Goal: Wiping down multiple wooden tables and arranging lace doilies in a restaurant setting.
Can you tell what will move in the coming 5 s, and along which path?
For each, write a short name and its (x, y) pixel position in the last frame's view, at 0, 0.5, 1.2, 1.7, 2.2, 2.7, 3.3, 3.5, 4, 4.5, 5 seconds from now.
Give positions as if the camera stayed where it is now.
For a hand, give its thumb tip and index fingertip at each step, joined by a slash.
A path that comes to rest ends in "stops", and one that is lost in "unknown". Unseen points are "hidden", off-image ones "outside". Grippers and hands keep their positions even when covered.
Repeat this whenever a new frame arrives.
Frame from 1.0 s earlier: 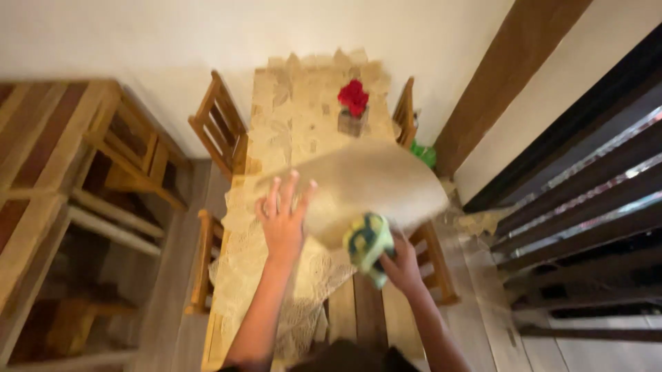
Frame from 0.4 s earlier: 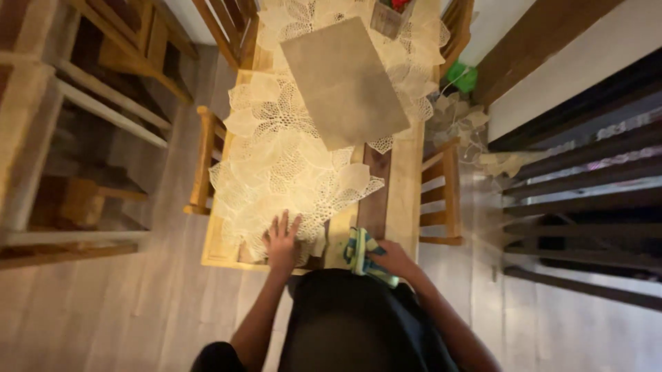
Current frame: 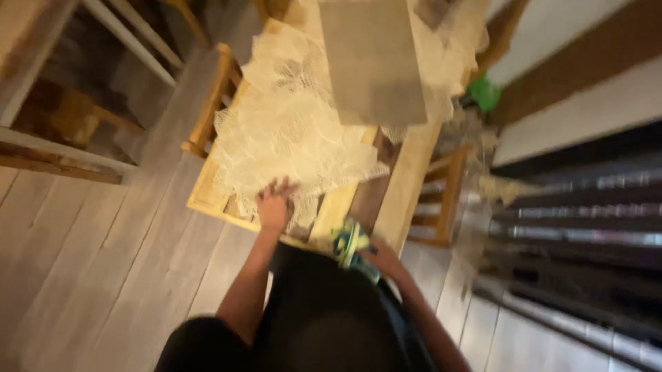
green and blue striped cloth: (353, 248) (338, 253) (318, 263) (353, 266) (416, 239) (355, 208) (355, 187) (396, 198) (342, 243) (391, 280) (344, 253)
cream flower-shaped lace doily: (323, 174) (329, 196) (322, 195) (326, 156) (344, 228) (362, 221) (370, 206) (360, 208) (372, 202) (364, 191) (363, 203)
left hand: (291, 204)/(297, 188) (308, 227)/(303, 215) (286, 201)/(288, 175) (301, 162)/(311, 161) (311, 253)/(321, 235) (315, 215)/(328, 192) (321, 218)/(330, 190) (317, 226)/(335, 190) (328, 223)/(344, 198) (323, 230)/(337, 215) (321, 231)/(331, 218)
right hand: (358, 254)/(360, 250) (344, 255)/(345, 251) (325, 272)/(328, 267) (360, 279)/(355, 277) (410, 248)/(433, 241) (347, 229)/(347, 205) (358, 207)/(350, 182) (397, 219)/(383, 201) (344, 263)/(341, 244) (390, 286)/(390, 282) (350, 259)/(352, 244)

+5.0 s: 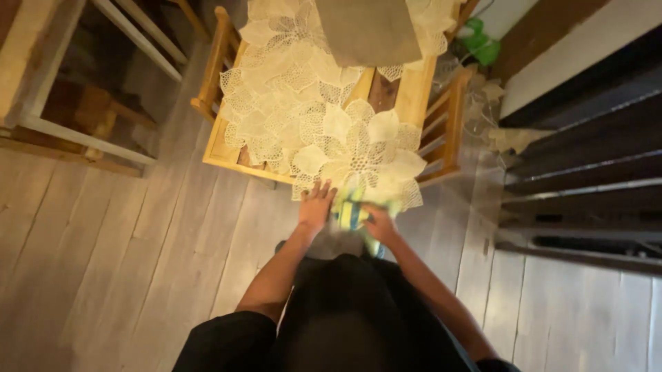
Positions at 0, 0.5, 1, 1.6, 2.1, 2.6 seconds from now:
green and blue striped cloth: (358, 217) (408, 213) (474, 180) (432, 136) (324, 146) (363, 170)
cream flower-shaped lace doily: (359, 161) (362, 160) (388, 164) (330, 142) stops
left hand: (329, 203)/(335, 188) (365, 206)/(365, 180) (392, 186)/(384, 180) (293, 161)/(265, 153) (306, 164)/(295, 137) (318, 161)/(305, 139)
right hand: (365, 221)/(362, 207) (416, 216)/(413, 213) (480, 195)/(482, 188) (428, 154)/(441, 132) (313, 169)/(311, 140) (356, 188)/(352, 159)

